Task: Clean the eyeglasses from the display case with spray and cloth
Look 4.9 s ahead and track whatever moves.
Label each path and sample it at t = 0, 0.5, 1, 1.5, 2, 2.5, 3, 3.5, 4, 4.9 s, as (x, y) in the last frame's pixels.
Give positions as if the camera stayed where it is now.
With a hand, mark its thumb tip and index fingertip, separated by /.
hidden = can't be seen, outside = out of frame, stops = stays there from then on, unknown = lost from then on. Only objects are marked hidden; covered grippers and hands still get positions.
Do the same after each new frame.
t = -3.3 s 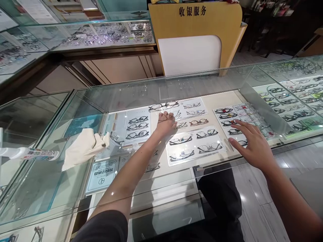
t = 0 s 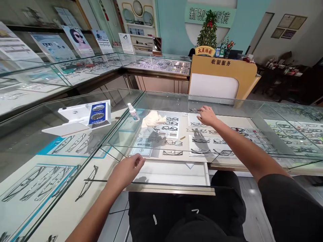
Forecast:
dark round-framed eyeglasses: (198, 111) (178, 150) (178, 142) (184, 119) (196, 119) stops
left hand: (144, 158)/(140, 165) (140, 155)/(126, 144) (143, 156)/(126, 143) (142, 156)/(124, 144) (142, 157)/(122, 144) (143, 154)/(123, 142) (143, 154)/(124, 142) (135, 149)/(127, 142) (167, 207)/(171, 208) (200, 214)/(200, 208)
right hand: (197, 116)/(198, 115) (190, 160)/(182, 156) (174, 148)/(179, 139) (178, 125)/(183, 119) (192, 118)/(193, 119) (194, 119)/(194, 123) (197, 119)/(195, 123) (169, 124)/(170, 127) (159, 163)/(165, 166) (180, 148)/(185, 153)

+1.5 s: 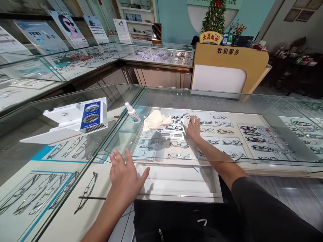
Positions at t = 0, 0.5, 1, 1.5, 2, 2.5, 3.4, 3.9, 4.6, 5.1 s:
dark round-framed eyeglasses: (191, 118) (203, 117) stops
left hand: (146, 164)/(125, 150) (146, 165)/(123, 150) (146, 162)/(124, 149) (147, 162)/(125, 148) (137, 159)/(128, 149) (176, 217)/(179, 217) (210, 222)/(209, 215) (207, 207)/(207, 203) (210, 206)/(207, 202) (175, 232)/(175, 232)
right hand: (184, 125)/(189, 118) (198, 116)/(199, 117) (201, 117)/(201, 121) (204, 117)/(202, 121) (174, 124)/(175, 127) (165, 170)/(172, 173) (189, 152)/(194, 158) (188, 152)/(191, 157) (180, 158)/(181, 154) (177, 156)/(179, 154)

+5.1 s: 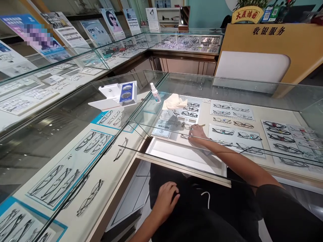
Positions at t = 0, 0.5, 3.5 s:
thin brown-framed eyeglasses: (188, 136) (186, 136) (239, 123)
right hand: (188, 138)/(190, 137) (188, 138)/(190, 140) (189, 114)/(190, 114)

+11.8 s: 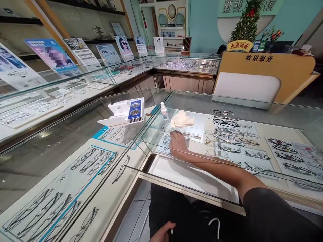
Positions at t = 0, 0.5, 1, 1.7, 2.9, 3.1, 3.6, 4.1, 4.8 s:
white display drawer: (192, 178) (192, 178) (192, 178) (193, 180) (196, 165) stops
thin half-rim eyeglasses: (168, 133) (182, 174) (209, 124) (189, 121) (195, 122) stops
cream cleaning cloth: (182, 120) (182, 120) (183, 120) (165, 128) stops
right hand: (169, 144)/(168, 137) (187, 187)/(183, 182) (210, 126)/(208, 130) (189, 124)/(192, 128) (235, 131)/(234, 133) (241, 150)/(235, 130) (243, 135)/(241, 123) (246, 112)/(250, 107) (241, 115)/(246, 112)

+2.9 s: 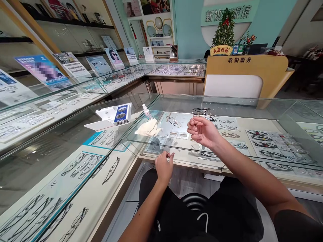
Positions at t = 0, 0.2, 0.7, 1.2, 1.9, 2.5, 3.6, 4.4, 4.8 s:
left hand: (172, 153)/(170, 158) (172, 152)/(171, 156) (189, 135)/(185, 141) (209, 105)/(207, 107) (207, 110)/(207, 110) (206, 111)/(206, 112) (209, 110)/(208, 111) stops
right hand: (192, 121)/(194, 123) (198, 136)/(195, 121) (202, 124)/(203, 115) (210, 107)/(214, 103) (207, 110)/(212, 107) (205, 110)/(210, 109) (208, 111)/(212, 108) stops

